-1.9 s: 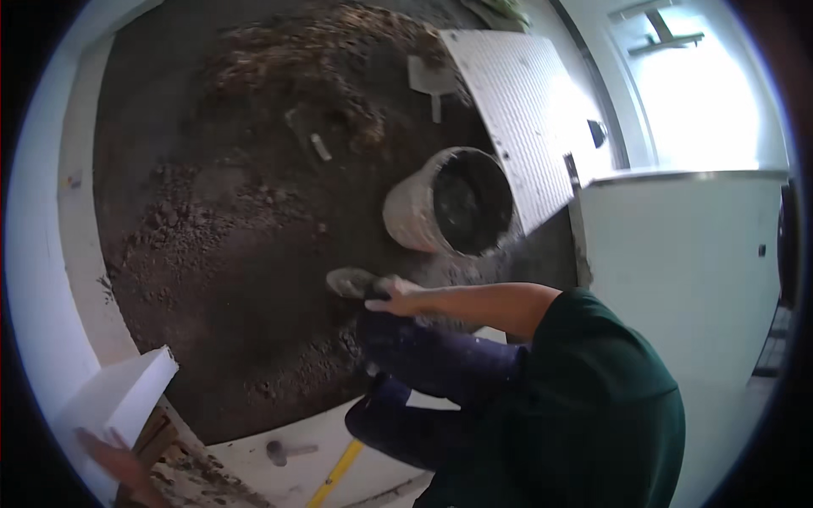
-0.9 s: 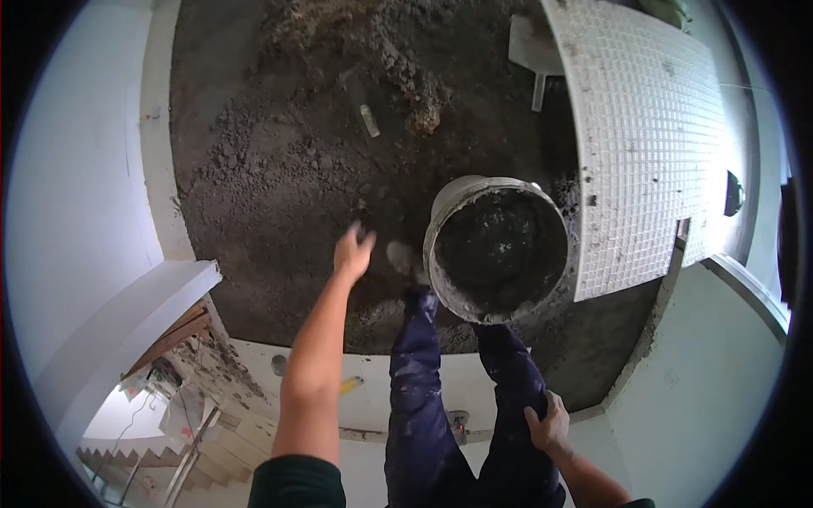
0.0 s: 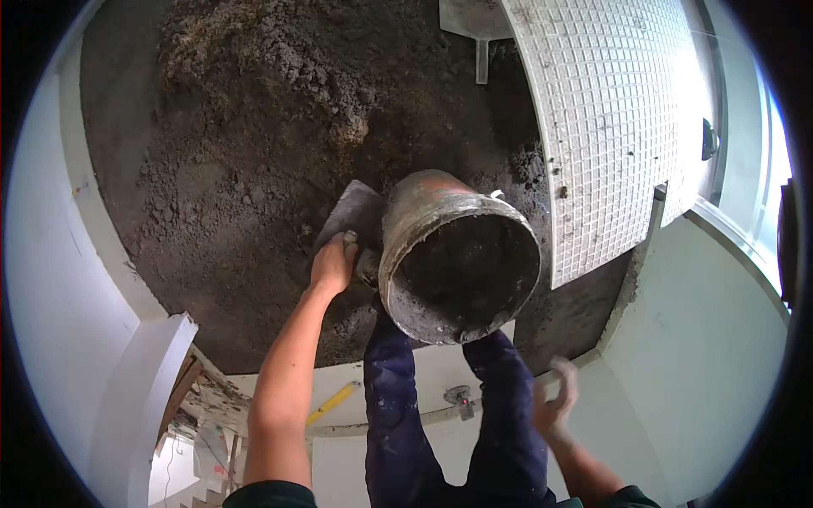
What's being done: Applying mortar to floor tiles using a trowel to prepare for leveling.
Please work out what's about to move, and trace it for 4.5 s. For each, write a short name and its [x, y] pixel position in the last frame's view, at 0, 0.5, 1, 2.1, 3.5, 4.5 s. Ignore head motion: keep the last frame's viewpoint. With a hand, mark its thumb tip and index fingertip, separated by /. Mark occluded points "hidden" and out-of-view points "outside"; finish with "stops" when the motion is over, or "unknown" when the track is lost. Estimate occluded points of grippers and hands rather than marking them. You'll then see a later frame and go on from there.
rectangular steel trowel: [349, 224] [304, 213] [288, 204] [257, 229] [319, 198] [315, 209]
pale plastic scoop: [480, 23] [480, 23] [439, 21] [359, 239] [396, 58] [341, 146]
left hand: [351, 248]/[339, 236] [304, 252]/[301, 249] [283, 234]/[294, 236] [273, 230]/[273, 248] [346, 218]/[311, 218] [280, 213]/[303, 202]
right hand: [541, 380]/[554, 362] [473, 74]/[495, 77] [448, 54]/[444, 64] [433, 300]/[421, 276] [538, 83]/[519, 62] [482, 177]/[448, 156]

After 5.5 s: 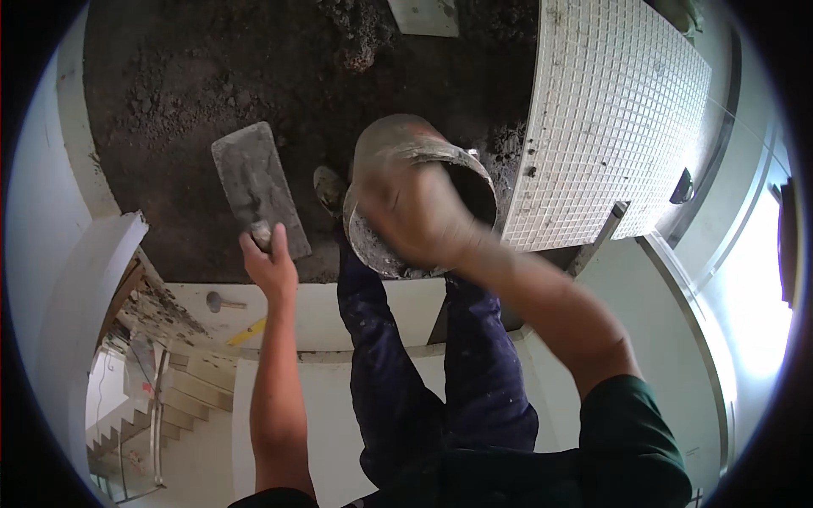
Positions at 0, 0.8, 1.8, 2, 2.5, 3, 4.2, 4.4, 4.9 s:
rectangular steel trowel: [260, 193] [512, 216] [447, 185] [432, 176] [439, 187] [442, 206] [424, 209] [430, 218] [435, 201]
left hand: [278, 226]/[263, 229] [393, 327]/[376, 311] [409, 331]/[393, 317] [419, 325]/[401, 314] [442, 318]/[426, 310] [434, 318]/[419, 309] [406, 326]/[391, 312] [402, 323]/[388, 310] [388, 327]/[374, 313]
right hand: [365, 203]/[369, 183] [490, 248]/[501, 245] [460, 192]/[462, 187] [444, 187]/[443, 180] [439, 216]/[442, 214] [441, 233]/[441, 229] [430, 187]/[425, 208] [432, 204]/[432, 225] [417, 202]/[425, 205]

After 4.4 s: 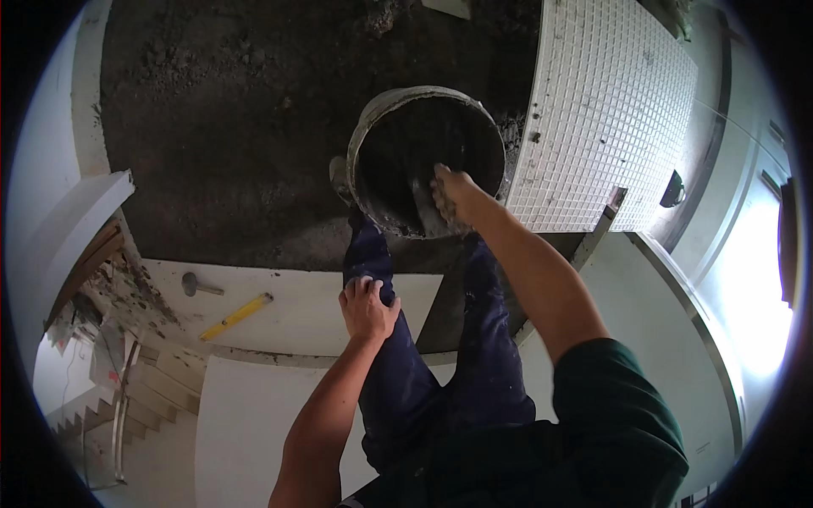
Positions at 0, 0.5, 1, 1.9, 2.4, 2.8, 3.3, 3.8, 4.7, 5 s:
rectangular steel trowel: [432, 180] [436, 171] [418, 152] [646, 139] [460, 209] [430, 159] [409, 160] [422, 173] [651, 173] [461, 198]
left hand: [395, 299]/[380, 283] [380, 301]/[365, 283] [392, 306]/[378, 290] [397, 300]/[382, 288] [402, 296]/[387, 281] [381, 300]/[366, 284] [388, 310]/[373, 293] [405, 304]/[390, 291] [414, 288]/[399, 277] [407, 290]/[392, 277]
right hand: [435, 166]/[434, 187] [418, 171]/[425, 176] [420, 180]/[426, 173] [631, 146]/[630, 153] [456, 223]/[457, 231] [420, 151]/[428, 160] [408, 150]/[411, 155] [422, 204]/[426, 208] [622, 211]/[625, 213] [456, 215]/[468, 226]

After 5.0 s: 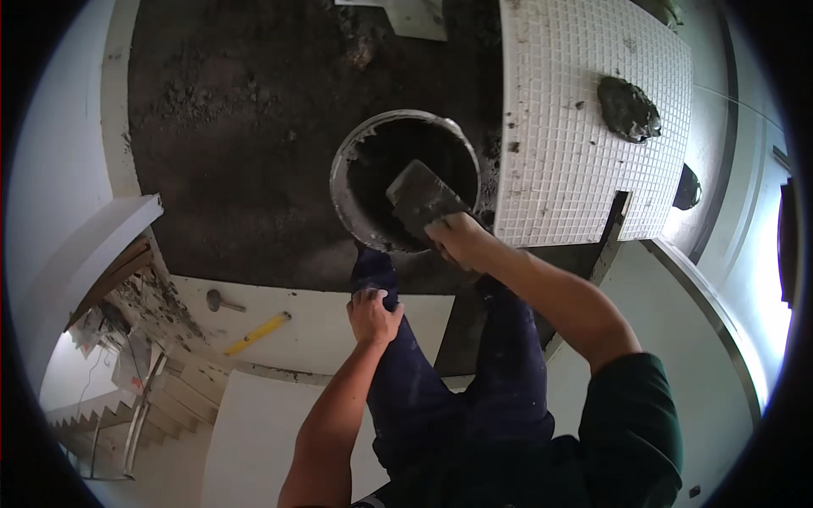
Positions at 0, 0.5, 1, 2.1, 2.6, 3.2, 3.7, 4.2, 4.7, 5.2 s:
rectangular steel trowel: [434, 213] [407, 180] [394, 182] [653, 166] [494, 221] [461, 200] [633, 157] [627, 151] [597, 175] [653, 154]
left hand: [398, 305]/[383, 293] [376, 315]/[363, 300] [390, 316]/[378, 302] [458, 311]/[444, 304] [475, 329]/[457, 311] [473, 328]/[457, 311] [482, 271]/[465, 257] [456, 203]/[440, 219] [458, 195]/[444, 209] [456, 193]/[447, 203]
right hand: [429, 230]/[444, 240] [394, 189]/[403, 186] [409, 214]/[415, 204] [642, 182]/[643, 183] [507, 243]/[501, 228] [445, 234]/[459, 224] [625, 171]/[634, 173] [643, 152]/[635, 164] [615, 189]/[605, 198] [656, 155]/[651, 163]

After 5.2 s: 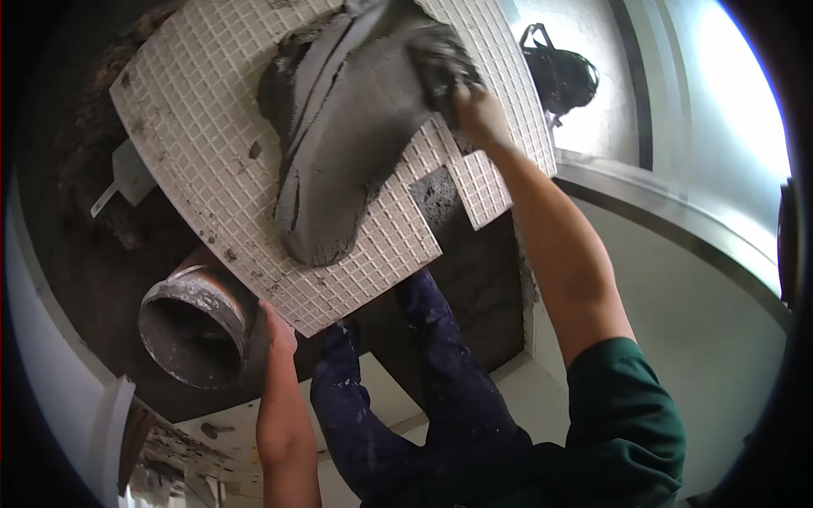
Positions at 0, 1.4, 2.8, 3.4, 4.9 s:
rectangular steel trowel: [451, 86] [479, 133] [321, 4] [327, 26] [362, 242]
left hand: [259, 298]/[276, 298] [266, 302]/[283, 303] [275, 307]/[288, 312] [276, 303]/[291, 307] [273, 290]/[291, 289]
right hand: [453, 87]/[461, 100] [487, 119]/[487, 134] outside/[338, 9] [331, 25]/[352, 43] [375, 237]/[391, 242]

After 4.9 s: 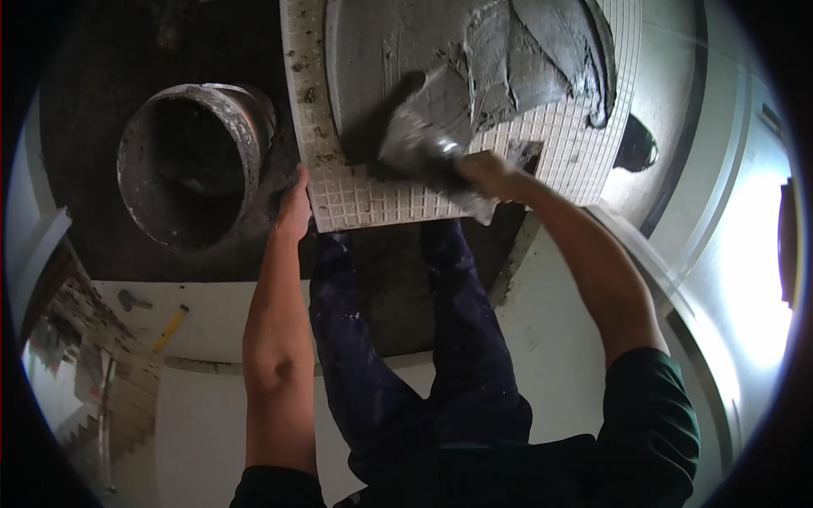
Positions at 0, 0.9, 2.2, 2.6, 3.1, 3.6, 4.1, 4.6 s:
rectangular steel trowel: [438, 163] [409, 200] outside [590, 72] [465, 23] [587, 124] [579, 82] [600, 9]
left hand: [301, 165]/[311, 175] [293, 156]/[312, 160] [293, 180]/[302, 193] [287, 182]/[297, 192] [282, 180]/[292, 193] [285, 171]/[290, 184] [276, 169]/[277, 191] [276, 180]/[274, 204]
right hand: [457, 164]/[463, 177] [413, 223]/[404, 231] outside [594, 69]/[580, 78] [456, 47]/[470, 49] [591, 118]/[581, 129] [596, 97]/[582, 93] [598, 18]/[597, 25]

